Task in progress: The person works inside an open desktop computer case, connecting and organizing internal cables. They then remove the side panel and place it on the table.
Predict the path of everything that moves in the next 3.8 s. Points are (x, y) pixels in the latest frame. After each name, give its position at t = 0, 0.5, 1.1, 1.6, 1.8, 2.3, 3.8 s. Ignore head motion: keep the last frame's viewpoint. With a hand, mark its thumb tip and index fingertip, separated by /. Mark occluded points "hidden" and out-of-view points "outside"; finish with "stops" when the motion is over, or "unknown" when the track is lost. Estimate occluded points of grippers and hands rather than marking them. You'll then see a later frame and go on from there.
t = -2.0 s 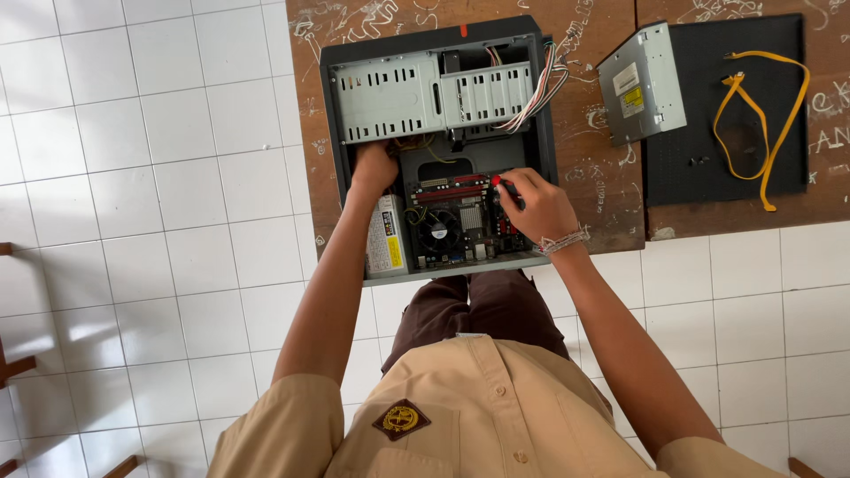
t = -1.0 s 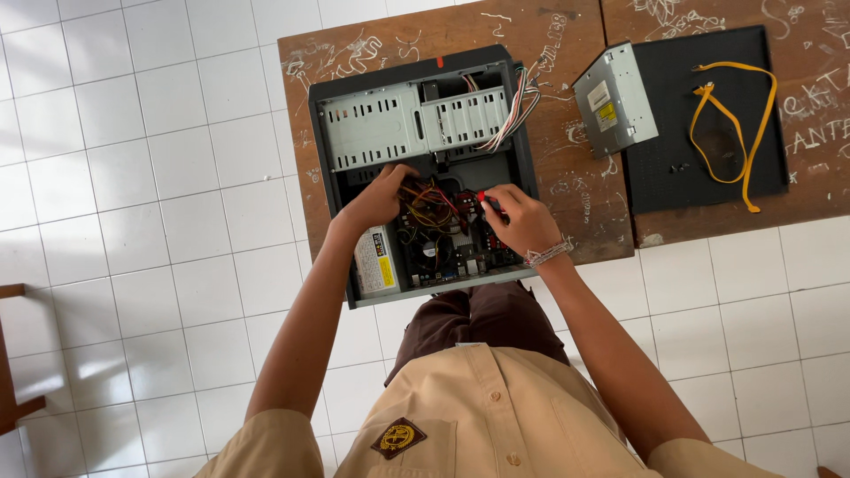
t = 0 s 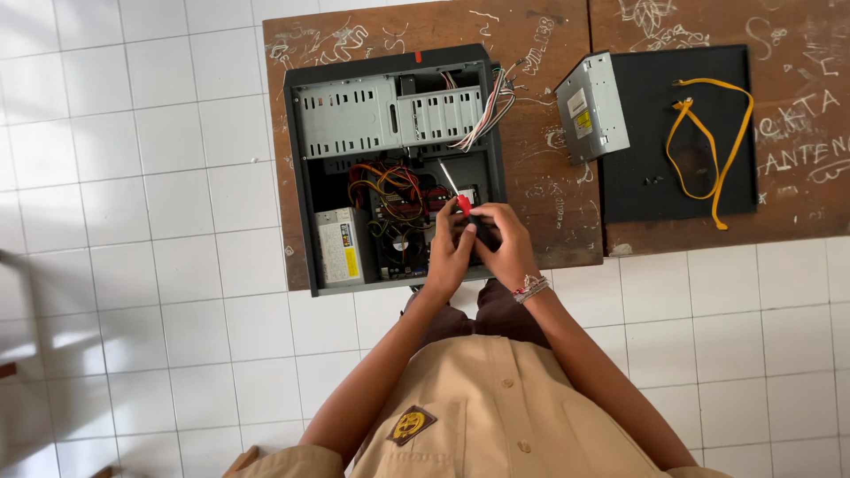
red and black screwdriver: (464, 203) (534, 213) (642, 207) (742, 177) (735, 171) (751, 167) (730, 169)
left hand: (468, 227)/(453, 199) (540, 226)/(530, 203) (610, 221)/(622, 234) (740, 206)/(746, 208) (735, 213)/(738, 212) (737, 208)/(740, 208) (382, 236)/(387, 225)
right hand: (473, 230)/(473, 214) (542, 234)/(538, 201) (644, 211)/(637, 200) (743, 180)/(751, 173) (737, 173)/(747, 167) (753, 170)/(769, 163) (433, 227)/(427, 206)

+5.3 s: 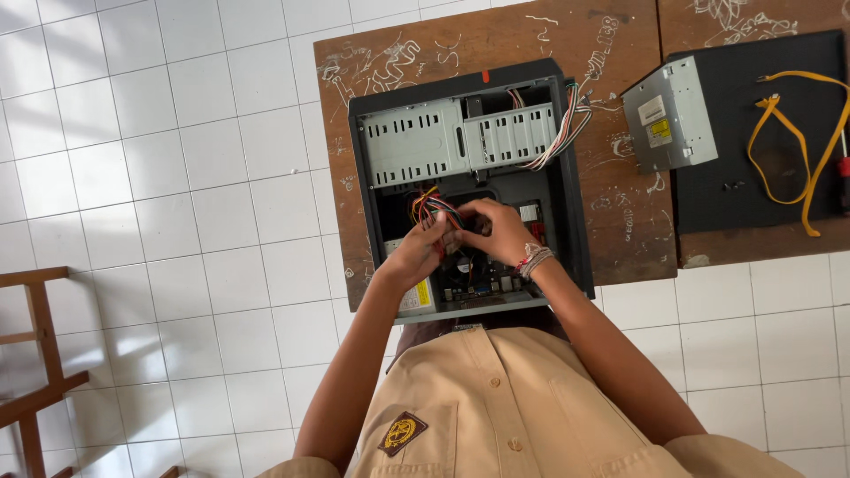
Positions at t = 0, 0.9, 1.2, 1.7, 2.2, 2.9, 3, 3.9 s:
multicolored power supply cable bundle: (433, 211) (453, 205) (450, 207) (435, 211) (433, 209) (440, 217) (439, 214) (427, 209)
left hand: (441, 213)/(458, 210) (491, 252)/(474, 250) (483, 256)/(467, 263) (417, 255)/(410, 256) (392, 252)/(393, 232) (473, 280)/(472, 251) (472, 281)/(468, 264) (462, 269)/(464, 266)
right hand: (456, 231)/(455, 206) (507, 192)/(502, 183) (504, 195)/(500, 187) (490, 214)/(493, 207) (488, 218)/(488, 220) (469, 248)/(478, 235) (468, 236)/(477, 220) (465, 212)/(461, 207)

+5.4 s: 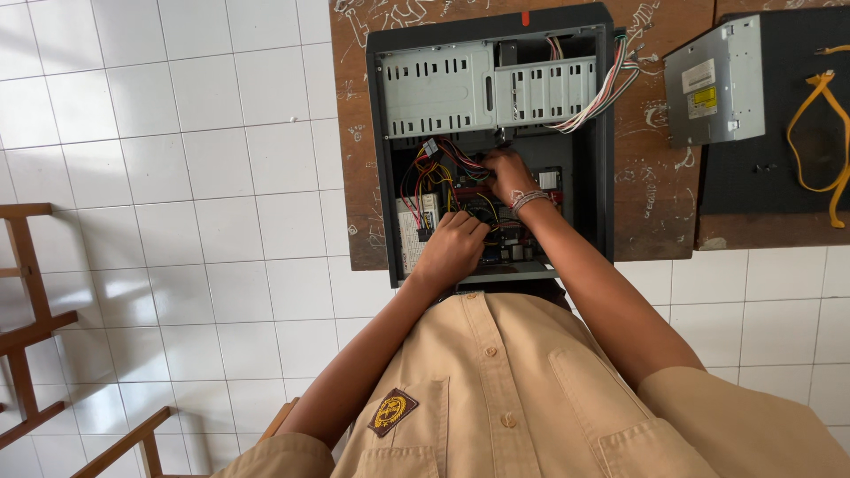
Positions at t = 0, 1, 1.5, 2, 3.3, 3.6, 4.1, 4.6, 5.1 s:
multicolored power supply cable bundle: (440, 167) (439, 167) (445, 163) (443, 155) (457, 191) (454, 181) (463, 191) (411, 157) (428, 165)
left hand: (481, 236)/(482, 232) (481, 238)/(481, 234) (465, 189)/(469, 176) (461, 191)/(461, 193) (422, 222)/(420, 182) (450, 229)/(465, 197) (463, 217)/(470, 174) (409, 171)/(417, 159) (432, 177)/(438, 160)
right hand: (486, 177)/(477, 168) (484, 177)/(476, 171) (482, 179)/(477, 168) (485, 174)/(475, 172) (504, 239)/(505, 229) (507, 204)/(503, 207) (504, 175)/(488, 179) (434, 237)/(431, 209) (465, 203)/(462, 199)

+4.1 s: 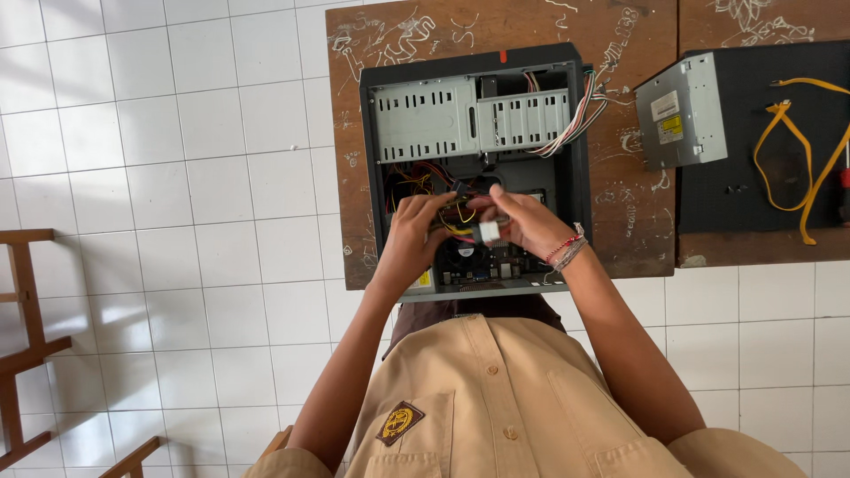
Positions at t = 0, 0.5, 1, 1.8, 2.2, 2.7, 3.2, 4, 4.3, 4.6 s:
multicolored power supply cable bundle: (449, 210) (399, 179) (415, 185) (420, 207) (413, 204) (436, 197) (443, 203) stops
left hand: (449, 234)/(454, 193) (397, 191)/(405, 180) (417, 196)/(423, 180) (430, 287)/(441, 284) (425, 278)/(444, 271) (400, 203)/(399, 194) (379, 247)/(399, 248) (426, 239)/(413, 225) (413, 215)/(410, 212) (418, 223)/(417, 209)
right hand: (486, 194)/(472, 199) (420, 252)/(418, 226) (449, 220)/(447, 217) (452, 213)/(453, 212) (415, 200)/(419, 211) (476, 219)/(473, 210) (479, 230)/(475, 221) (490, 229)/(488, 256) (511, 217)/(504, 240) (507, 228)/(499, 244)

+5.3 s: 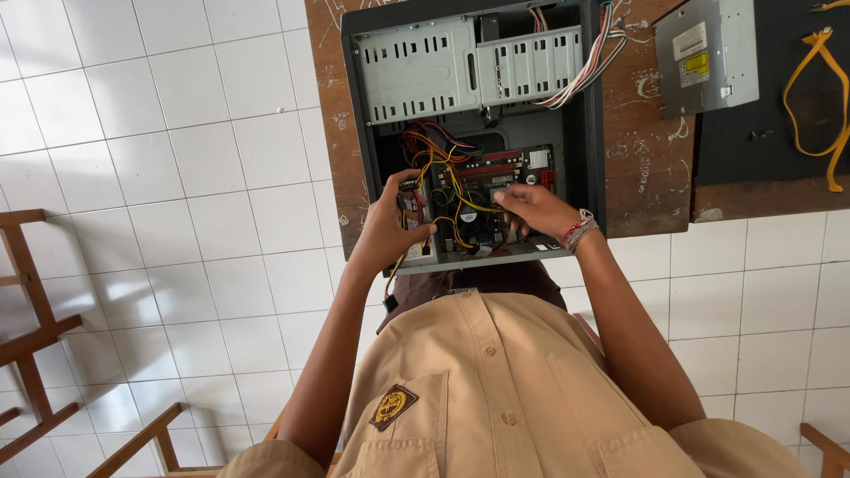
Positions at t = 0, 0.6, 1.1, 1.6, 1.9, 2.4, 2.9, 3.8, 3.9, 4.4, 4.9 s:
multicolored power supply cable bundle: (437, 161) (443, 160) (439, 160) (460, 168) (448, 154) (444, 157) (426, 152) (416, 148) stops
left hand: (429, 230)/(417, 172) (444, 215)/(418, 178) (432, 203)/(416, 174) (446, 208)/(420, 143) (470, 182)/(480, 163) (425, 171)/(433, 161) (413, 206)/(428, 202) (428, 216)/(434, 196) stops
right hand: (498, 196)/(498, 209) (441, 252)/(455, 228) (473, 244)/(466, 229) (554, 228)/(547, 216) (536, 247)/(530, 233) (460, 224)/(458, 214) (449, 191)/(440, 182) (445, 160)/(435, 157) (453, 160)/(441, 155) (444, 168)/(439, 160) (438, 165)/(443, 162)

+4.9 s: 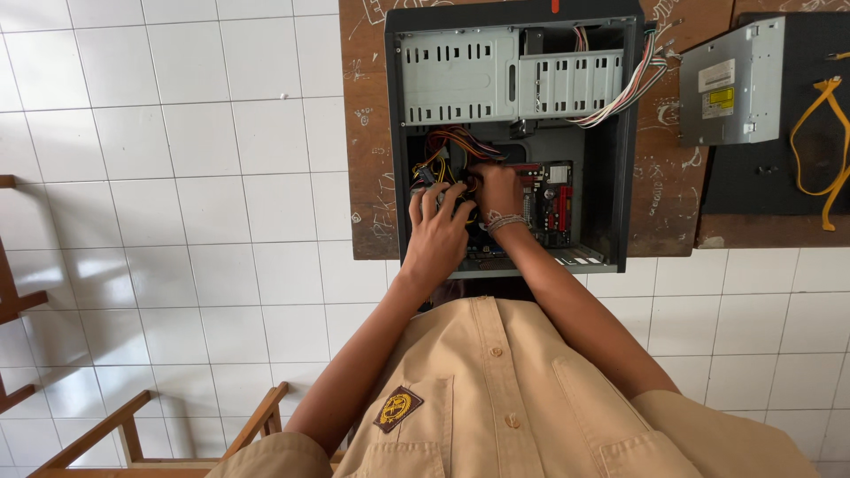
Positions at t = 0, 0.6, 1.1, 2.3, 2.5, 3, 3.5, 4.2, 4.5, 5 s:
multicolored power supply cable bundle: (446, 151) (462, 141) (467, 148) stops
left hand: (456, 221)/(469, 203) (477, 161)/(473, 170) (469, 173)/(458, 162) (456, 179)/(459, 160) (457, 177)/(459, 163) (453, 178)/(456, 164) (452, 175)/(453, 161) (460, 177)/(450, 164) (466, 177)/(449, 166) (462, 175)/(451, 172)
right hand: (465, 173)/(470, 170) (486, 168)/(484, 170) (481, 174)/(477, 167) (484, 175)/(479, 172) (484, 175)/(479, 174) (482, 176)/(482, 182) (489, 173)/(484, 174) (493, 165)/(489, 171) stops

